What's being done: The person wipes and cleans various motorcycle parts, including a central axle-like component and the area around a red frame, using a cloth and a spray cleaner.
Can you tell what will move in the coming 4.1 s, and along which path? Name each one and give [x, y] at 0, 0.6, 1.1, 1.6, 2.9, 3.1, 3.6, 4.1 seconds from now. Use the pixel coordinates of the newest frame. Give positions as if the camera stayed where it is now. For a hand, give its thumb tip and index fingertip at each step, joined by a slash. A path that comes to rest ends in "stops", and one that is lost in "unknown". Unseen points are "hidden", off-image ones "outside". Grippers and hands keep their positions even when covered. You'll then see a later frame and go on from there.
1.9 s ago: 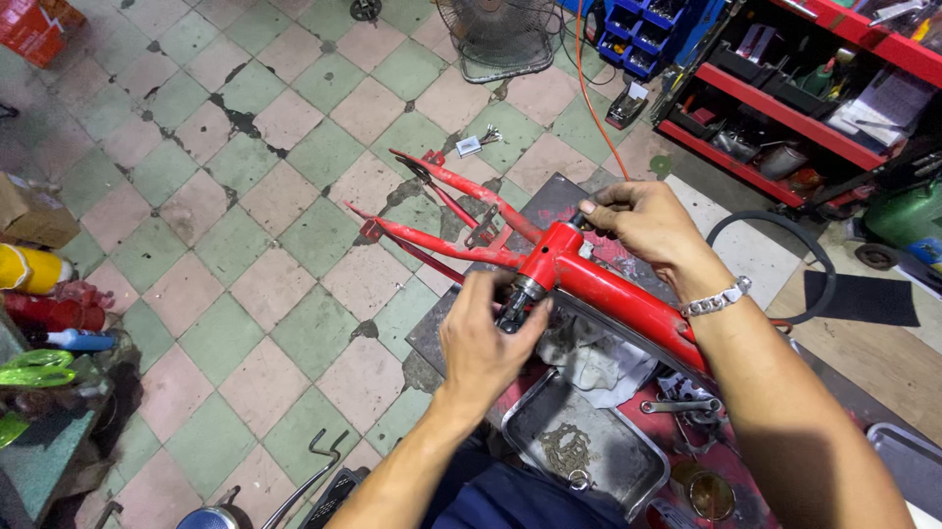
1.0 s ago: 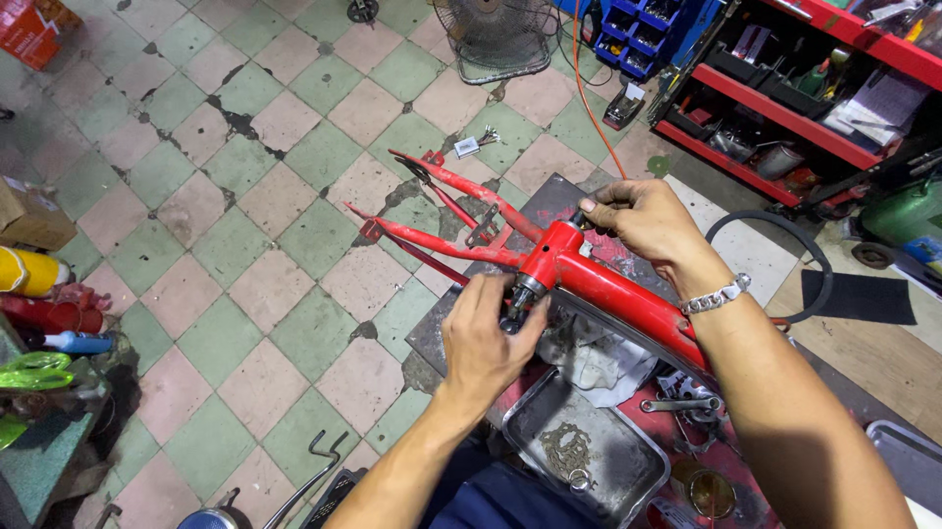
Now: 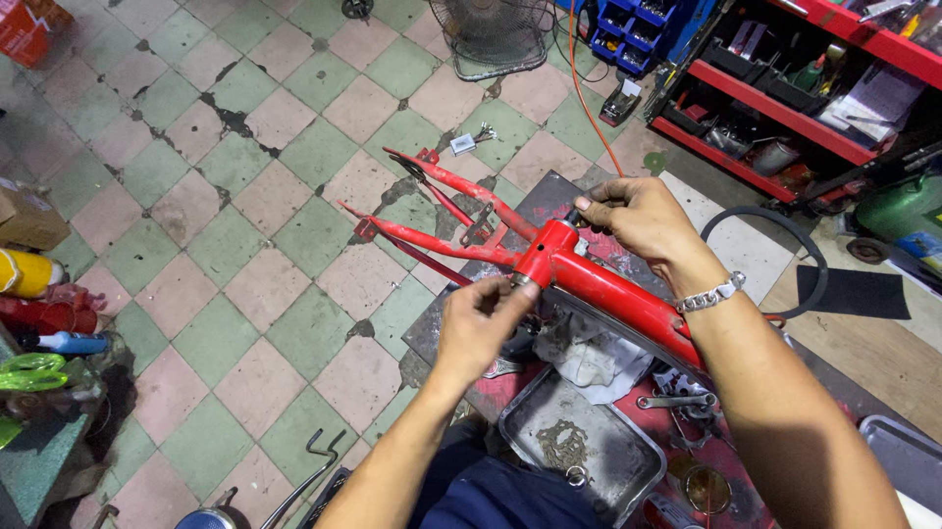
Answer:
dark steel bottom bracket axle: [542, 264] [543, 264] [545, 259] [539, 259] [541, 253] [544, 254] [544, 255] [540, 287]
threaded metal bearing cup: [523, 284] [525, 285] [529, 284] [522, 283] [532, 286] [535, 293] [538, 294] [521, 309]
left hand: [530, 286]/[525, 294] [527, 287]/[532, 303] [512, 277]/[535, 302] [533, 294]/[517, 291] [539, 295]/[510, 281] [525, 276]/[538, 300] [533, 295]/[499, 289] [517, 219]/[515, 216]
right hand: [578, 204]/[583, 211] [577, 204]/[580, 211] [576, 201]/[581, 207] [578, 201]/[582, 208] [578, 200]/[584, 208] [575, 199]/[580, 206] [577, 201]/[584, 207] [672, 296]/[699, 284]

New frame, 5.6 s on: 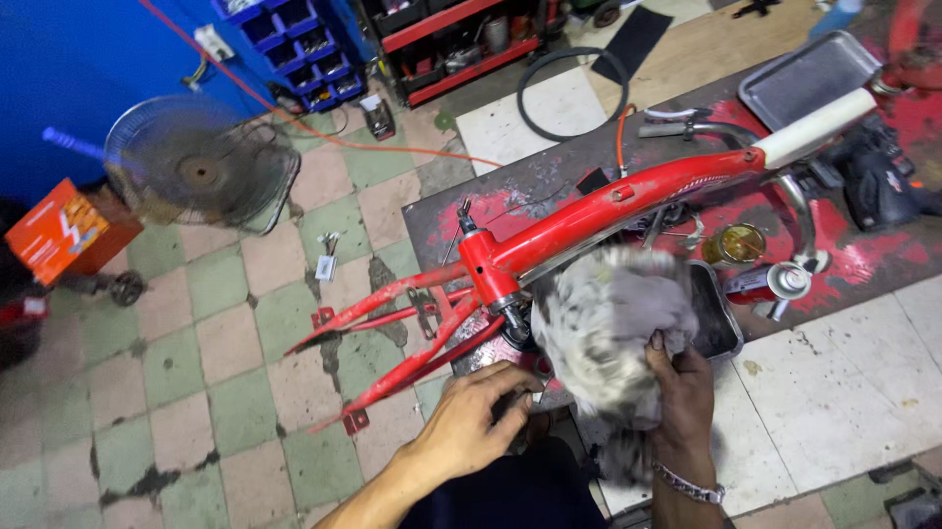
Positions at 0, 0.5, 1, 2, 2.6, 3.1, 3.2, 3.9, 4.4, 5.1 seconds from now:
dirty white cloth rag: [611, 335] [543, 357] [535, 350] [563, 387] [537, 383] [516, 376] [513, 378] [526, 373] stops
left hand: [525, 405]/[535, 388] [445, 374]/[452, 357] [467, 301]/[497, 264] [495, 297]/[517, 254] [493, 395]/[484, 377] [484, 382]/[478, 373] [484, 384]/[476, 375] [484, 382]/[480, 368] [478, 367]/[474, 359] [492, 365]/[497, 350]
right hand: [657, 338]/[649, 332] [538, 351]/[555, 355] [526, 324]/[548, 340] [568, 399]/[592, 389] [576, 400]/[576, 351] [507, 323]/[531, 308] [508, 322]/[526, 313] [565, 344]/[569, 344] [514, 315]/[534, 308] [532, 351]/[573, 323]

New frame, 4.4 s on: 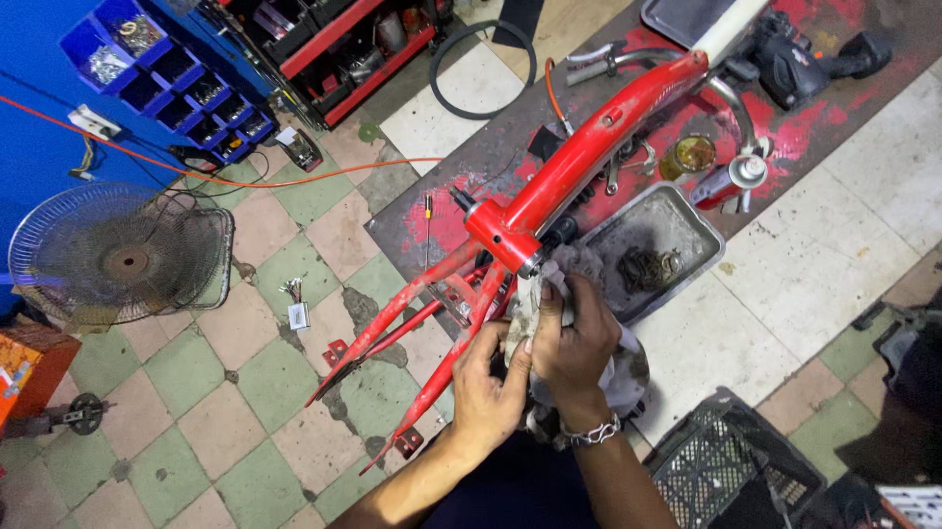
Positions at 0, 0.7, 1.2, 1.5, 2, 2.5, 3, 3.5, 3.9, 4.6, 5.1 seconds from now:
dirty white cloth rag: [567, 331] [559, 339] [533, 399] stops
dark steel bottom bracket axle: [503, 238] [503, 238] [503, 238] [509, 241] [470, 241] [471, 217] [465, 214] [464, 214] [463, 217] [452, 213] [451, 214]
threaded metal bearing cup: [530, 266] [530, 266] [554, 283] [557, 271] [532, 274] [530, 246] [553, 251] [541, 251] [519, 251] [518, 249] [532, 253]
left hand: [526, 345]/[517, 339] [526, 340]/[526, 324] [465, 210]/[465, 191] [481, 216]/[490, 220] [471, 215]/[477, 214] [478, 190]/[485, 190] [475, 191]/[482, 193] [475, 194]/[481, 196] [477, 198]/[484, 197] [470, 196]/[476, 197] [469, 195]/[474, 197]
right hand: [546, 281]/[562, 268] [564, 313]/[593, 272] [549, 303]/[578, 274] [550, 291]/[576, 263] [540, 268]/[546, 259] [514, 262]/[541, 231] [557, 247]/[554, 264] [534, 249]/[539, 267] [511, 263]/[530, 235] [500, 263]/[527, 244] [545, 225]/[531, 274]

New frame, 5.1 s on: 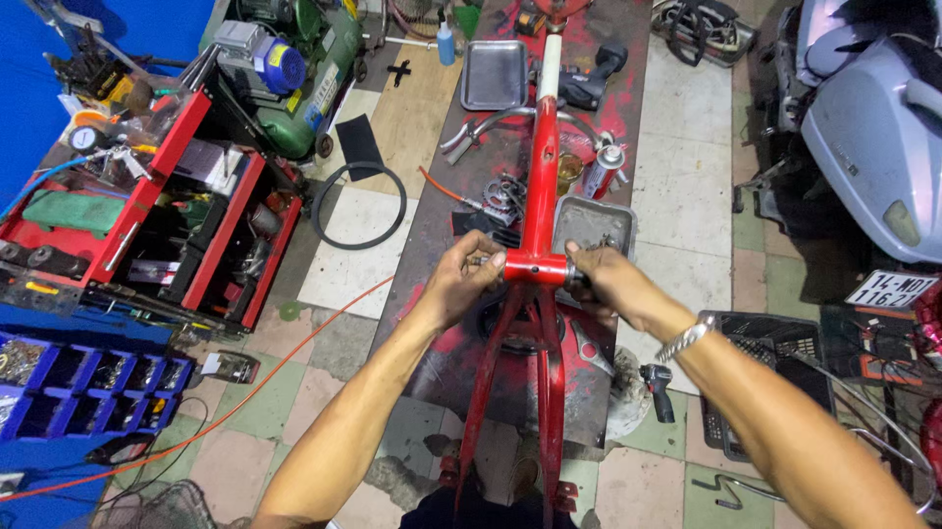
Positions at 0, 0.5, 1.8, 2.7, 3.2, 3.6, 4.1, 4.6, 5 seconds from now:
right hand: [566, 246]/[579, 286] [575, 283]/[566, 256] [580, 259]/[590, 287] [582, 285]/[578, 258] [571, 261]/[577, 277] [585, 291]/[581, 253] [567, 280]/[571, 257] [579, 259]/[590, 269] [575, 253]/[578, 291]

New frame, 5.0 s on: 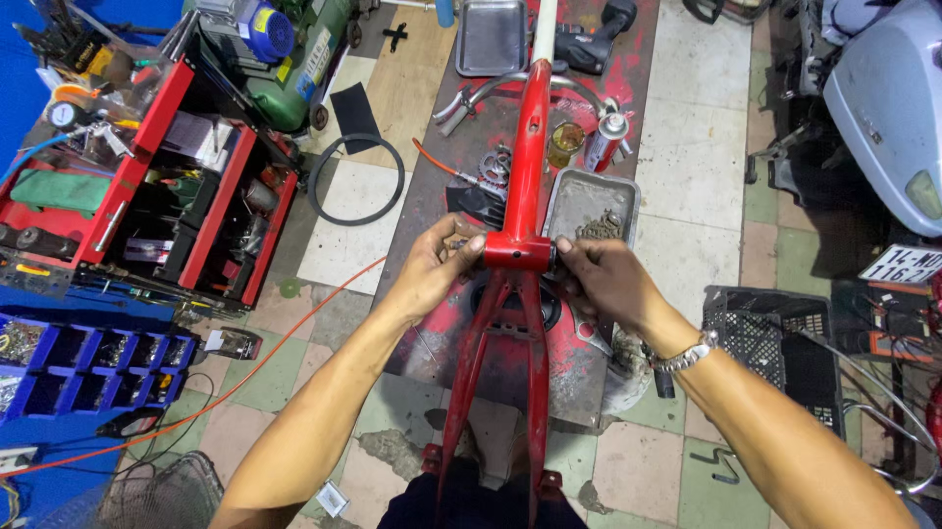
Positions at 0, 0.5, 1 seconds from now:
left hand: [480, 243]/[478, 246] [483, 244]/[483, 244] [468, 232]/[463, 265]
right hand: [561, 242]/[564, 282] [562, 244]/[568, 286] [584, 246]/[589, 282]

